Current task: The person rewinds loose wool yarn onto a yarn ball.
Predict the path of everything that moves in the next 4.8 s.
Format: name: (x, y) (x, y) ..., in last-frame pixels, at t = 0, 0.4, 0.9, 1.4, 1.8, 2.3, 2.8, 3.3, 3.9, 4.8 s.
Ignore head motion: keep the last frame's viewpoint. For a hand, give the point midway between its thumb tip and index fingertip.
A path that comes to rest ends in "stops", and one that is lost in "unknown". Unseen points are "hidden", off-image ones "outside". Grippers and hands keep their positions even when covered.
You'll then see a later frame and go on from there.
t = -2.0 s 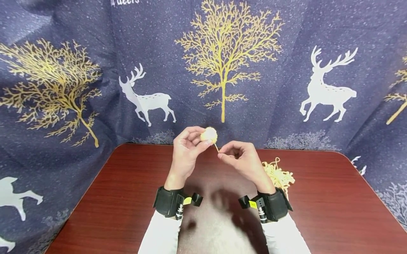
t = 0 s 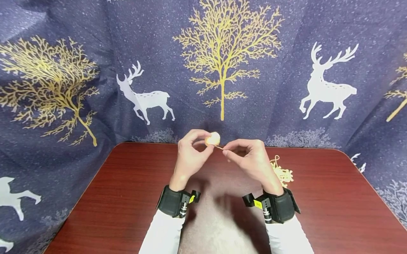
small yellow yarn ball: (213, 139) (223, 160) (222, 156) (215, 138) (218, 145) (225, 163) (218, 140) (217, 142) (228, 166) (212, 135)
loose yellow wool yarn: (280, 174) (281, 175) (279, 174) (278, 174) (279, 174) (267, 180) (279, 174) (279, 174) (264, 179) (276, 173)
left hand: (212, 140) (222, 161) (220, 158) (211, 140) (216, 145) (224, 164) (213, 142) (216, 144) (226, 168) (209, 137)
right hand: (223, 152) (228, 149) (226, 149) (221, 153) (223, 153) (230, 148) (223, 151) (222, 151) (231, 148) (220, 154)

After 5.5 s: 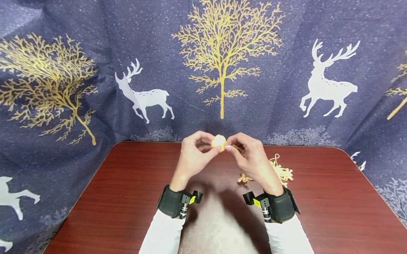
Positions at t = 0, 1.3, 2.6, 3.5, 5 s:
small yellow yarn ball: (219, 143) (222, 147) (223, 152) (221, 147) (221, 145)
loose yellow wool yarn: (279, 172) (277, 172) (251, 173) (276, 172) (278, 171)
left hand: (217, 145) (222, 149) (223, 154) (219, 149) (219, 145)

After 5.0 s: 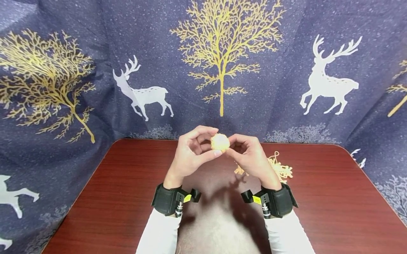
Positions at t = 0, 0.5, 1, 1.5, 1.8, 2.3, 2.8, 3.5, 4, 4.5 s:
small yellow yarn ball: (220, 143) (216, 140) (227, 162) (218, 140) (215, 136) (218, 146) (227, 155) (216, 136) (223, 149) (222, 150)
loose yellow wool yarn: (277, 169) (279, 169) (251, 167) (280, 169) (278, 169) (280, 169) (249, 166) (279, 168) (248, 166) (251, 166)
left hand: (218, 143) (217, 142) (226, 164) (216, 142) (213, 135) (221, 147) (224, 158) (215, 137) (224, 151) (223, 152)
right hand: (222, 149) (223, 150) (232, 145) (224, 148) (221, 149) (226, 145) (231, 142) (222, 149) (232, 143) (237, 142)

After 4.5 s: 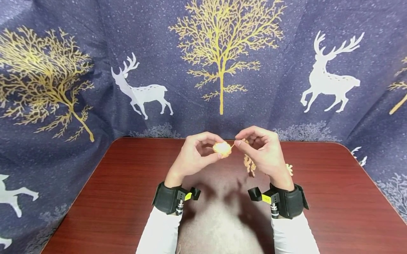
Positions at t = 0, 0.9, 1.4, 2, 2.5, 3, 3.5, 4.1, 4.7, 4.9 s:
small yellow yarn ball: (222, 149) (227, 157) (227, 153) (218, 136) (218, 141) (225, 153) (226, 151) (212, 134) (220, 147) (225, 154)
loose yellow wool yarn: (251, 165) (246, 165) (248, 165) (277, 167) (280, 168) (247, 167) (248, 166) (278, 167) (280, 168) (248, 165)
left hand: (222, 151) (226, 157) (229, 153) (217, 135) (219, 142) (226, 153) (227, 152) (213, 134) (223, 148) (227, 156)
right hand: (237, 140) (230, 140) (230, 140) (223, 147) (225, 146) (228, 143) (229, 141) (223, 148) (226, 144) (230, 141)

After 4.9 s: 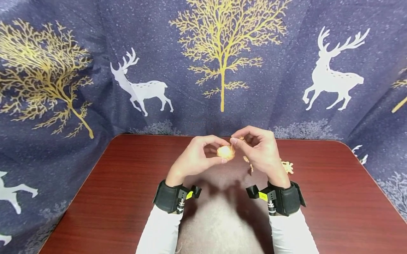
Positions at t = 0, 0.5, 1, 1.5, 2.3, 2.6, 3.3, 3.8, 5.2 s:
small yellow yarn ball: (226, 152) (231, 158) (230, 150) (216, 130) (228, 152) (229, 154) (224, 138) (221, 140) (224, 138)
loose yellow wool yarn: (249, 164) (283, 167) (282, 166) (279, 166) (249, 164) (283, 166) (282, 165) (286, 165) (282, 165)
left hand: (228, 154) (228, 149) (232, 150) (217, 129) (230, 151) (230, 147) (226, 138) stops
right hand: (232, 139) (230, 138) (232, 136) (223, 144) (231, 138) (231, 138) (228, 143) (230, 142) (226, 146)

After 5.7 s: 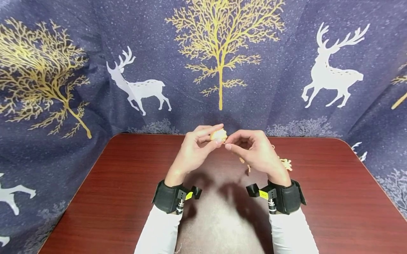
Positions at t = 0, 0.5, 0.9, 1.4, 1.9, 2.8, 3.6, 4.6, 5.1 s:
small yellow yarn ball: (219, 136) (224, 146) (229, 155) (228, 149) (213, 129) (225, 149) (225, 140) (226, 148) (229, 151)
loose yellow wool yarn: (284, 164) (252, 164) (253, 164) (253, 164) (281, 163) (257, 167) (280, 164) (258, 167) (258, 166)
left hand: (221, 134) (227, 146) (228, 149) (229, 150) (216, 130) (226, 146) (226, 138) (227, 146) (229, 144)
right hand: (226, 146) (231, 140) (232, 138) (231, 138) (223, 144) (231, 139) (229, 137) (233, 136) (233, 134)

